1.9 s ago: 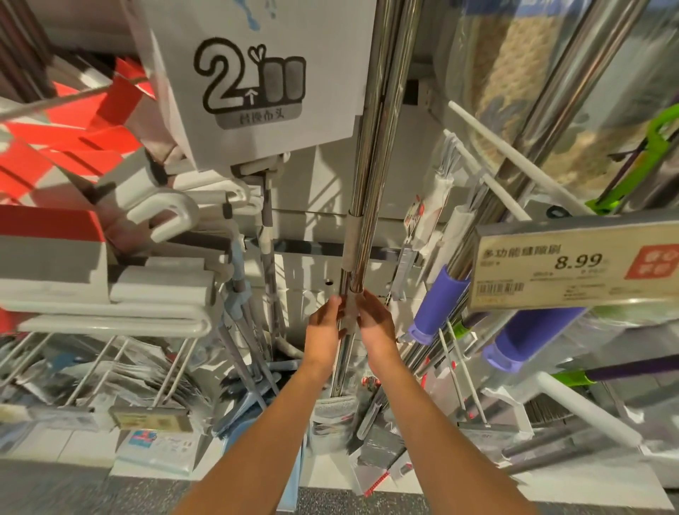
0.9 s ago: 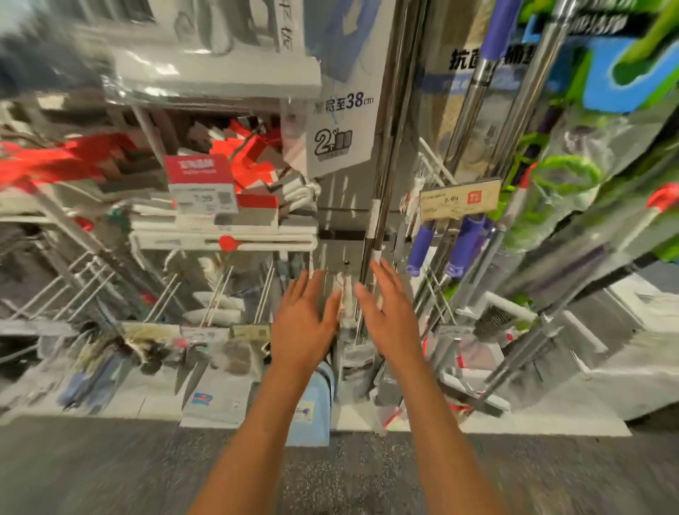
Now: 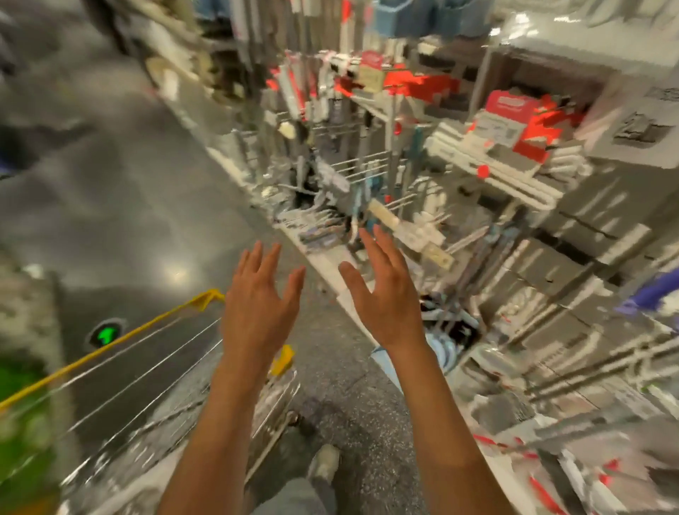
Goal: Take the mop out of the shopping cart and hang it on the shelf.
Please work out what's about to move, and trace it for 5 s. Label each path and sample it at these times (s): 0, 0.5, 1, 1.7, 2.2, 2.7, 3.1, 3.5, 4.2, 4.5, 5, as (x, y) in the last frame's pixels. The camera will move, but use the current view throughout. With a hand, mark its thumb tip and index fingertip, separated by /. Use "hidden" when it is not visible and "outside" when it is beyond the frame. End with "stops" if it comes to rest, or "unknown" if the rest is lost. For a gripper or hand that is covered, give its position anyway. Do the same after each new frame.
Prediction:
steel-handled mop with white grip and wrapped head: hidden outside outside outside outside outside outside outside outside outside (293, 190)
left hand: (299, 266)/(275, 241) outside outside outside outside outside outside unknown
right hand: (341, 260)/(360, 226) (49, 409)/(65, 348) outside outside outside outside outside unknown

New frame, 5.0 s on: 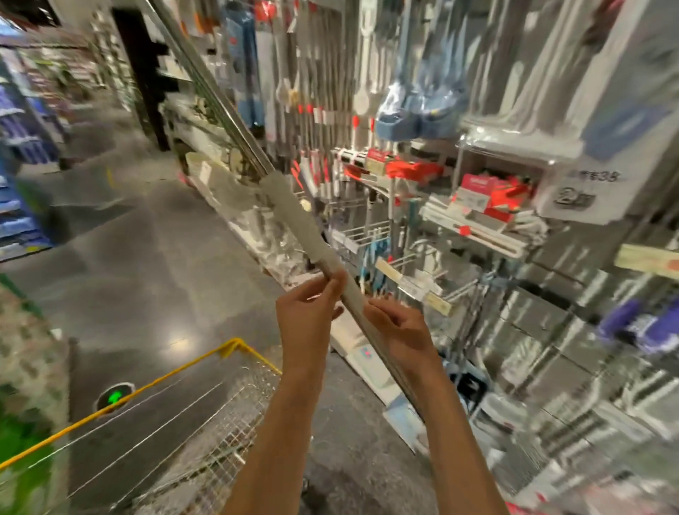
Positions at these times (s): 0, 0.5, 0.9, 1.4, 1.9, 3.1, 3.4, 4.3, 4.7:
steel-handled mop with white grip and wrapped head: (316, 244) (427, 259) (479, 265) (520, 258) (591, 274) (575, 310) (580, 321) (572, 333) (574, 332)
left hand: (342, 275)/(344, 277) (461, 282)/(457, 276) (496, 282)/(494, 279) (509, 268)/(506, 270) (574, 274)/(560, 272) (571, 306)/(567, 304) (574, 309)/(569, 308) (567, 322)/(565, 322) (567, 320)/(565, 316)
right hand: (361, 304)/(353, 303) (455, 320)/(446, 318) (479, 320)/(483, 306) (492, 298)/(496, 279) (541, 294)/(555, 272) (554, 324)/(561, 309) (557, 325)/(565, 312) (553, 336)/(563, 329) (555, 334)/(559, 327)

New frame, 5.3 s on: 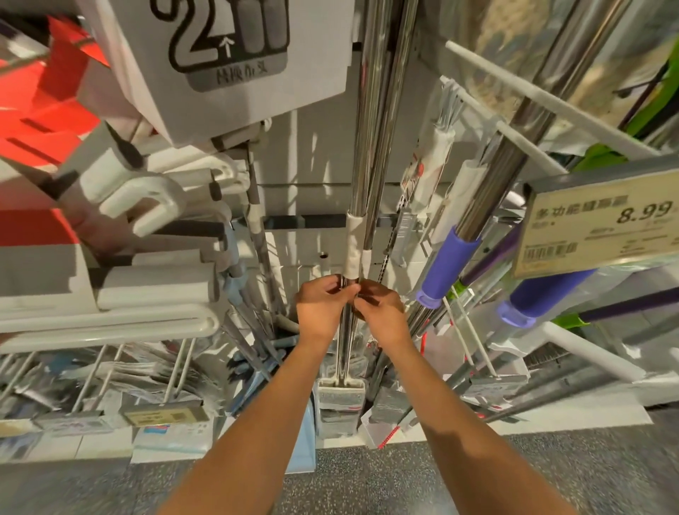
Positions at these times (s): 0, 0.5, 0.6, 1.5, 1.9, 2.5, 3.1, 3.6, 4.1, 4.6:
left hand: (357, 287)/(357, 285) (343, 278)/(343, 264) (344, 270)/(344, 259) (342, 264)/(347, 255) (318, 293)/(329, 278) outside unknown
right hand: (355, 300)/(352, 286) (364, 271)/(362, 263) (358, 266)/(362, 260) (360, 260)/(359, 256) (345, 286)/(344, 272) outside/(271, 478) unknown

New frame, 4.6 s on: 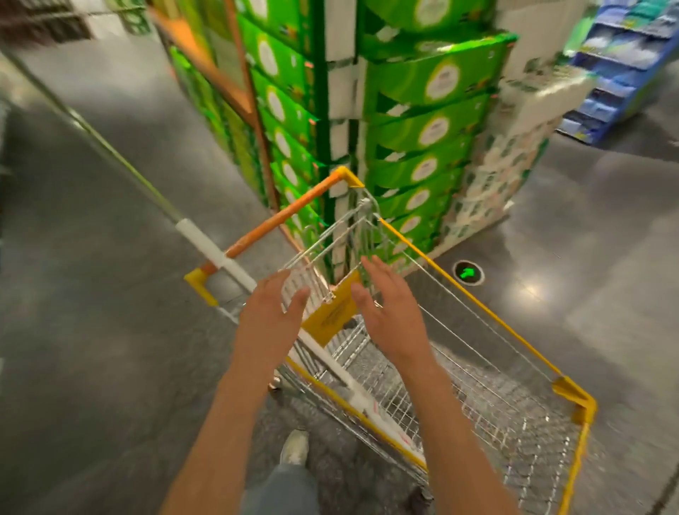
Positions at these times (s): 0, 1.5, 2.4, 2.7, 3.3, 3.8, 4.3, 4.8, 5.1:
steel-handled mop with white grip and wrapped head: (228, 265) (217, 232) (319, 47) outside hidden hidden hidden hidden hidden
left hand: (304, 286)/(291, 271) (244, 248)/(245, 249) (354, 96)/(351, 114) (420, 42)/(420, 33) unknown
right hand: (352, 282)/(360, 254) (265, 271)/(263, 266) (349, 150)/(351, 134) (426, 85)/(419, 52) unknown

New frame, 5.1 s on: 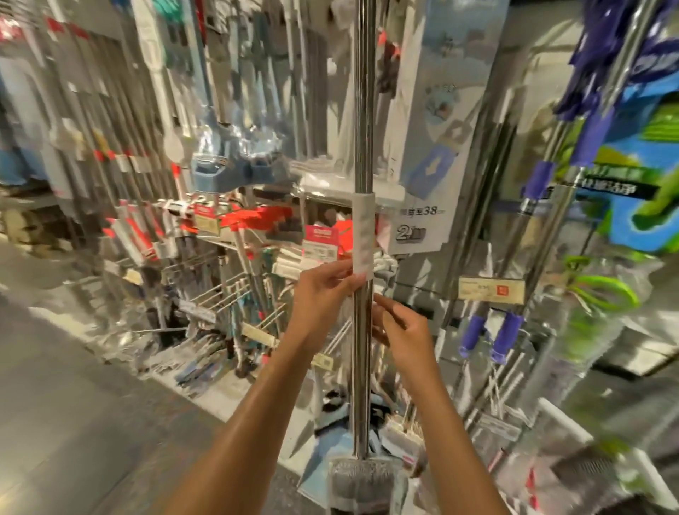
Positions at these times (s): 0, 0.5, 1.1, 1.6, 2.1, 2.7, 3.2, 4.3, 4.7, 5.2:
steel-handled mop with white grip and wrapped head: (363, 255) (403, 286) (433, 320) (432, 321) (433, 321) (430, 333) (430, 339) (439, 299) (439, 308) (436, 321)
left hand: (366, 275)/(371, 263) (400, 301)/(406, 292) (434, 328)/(440, 328) (433, 323)/(438, 329) (437, 321)/(438, 322) (428, 337)/(432, 335) (427, 344)/(428, 348) (424, 304)/(434, 304) (432, 314)/(437, 309) (432, 327)/(434, 326)
right hand: (373, 306)/(368, 294) (396, 334)/(399, 316) (429, 365)/(433, 348) (427, 363)/(430, 349) (428, 355)/(428, 344) (425, 364)/(424, 350) (426, 367)/(423, 361) (434, 309)/(423, 316) (430, 329)/(436, 331) (429, 343)/(429, 342)

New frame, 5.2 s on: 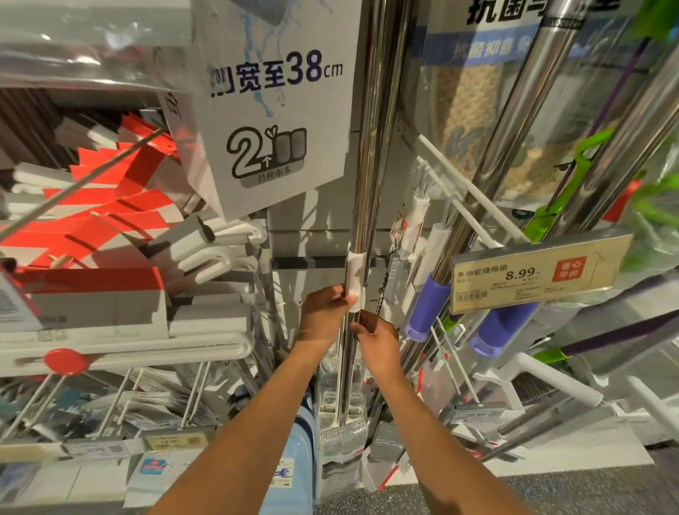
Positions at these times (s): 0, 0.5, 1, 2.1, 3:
steel-handled mop with white grip and wrapped head: (354, 285) (356, 275) (355, 288) (352, 318) (351, 330)
left hand: (351, 299)/(354, 295) (353, 287)/(355, 291) (356, 302)/(359, 291) (351, 325)/(356, 318) (352, 328)/(358, 323)
right hand: (354, 321)/(351, 318) (360, 317)/(360, 307) (355, 325)/(359, 316) (352, 345)/(350, 332) (357, 343)/(357, 335)

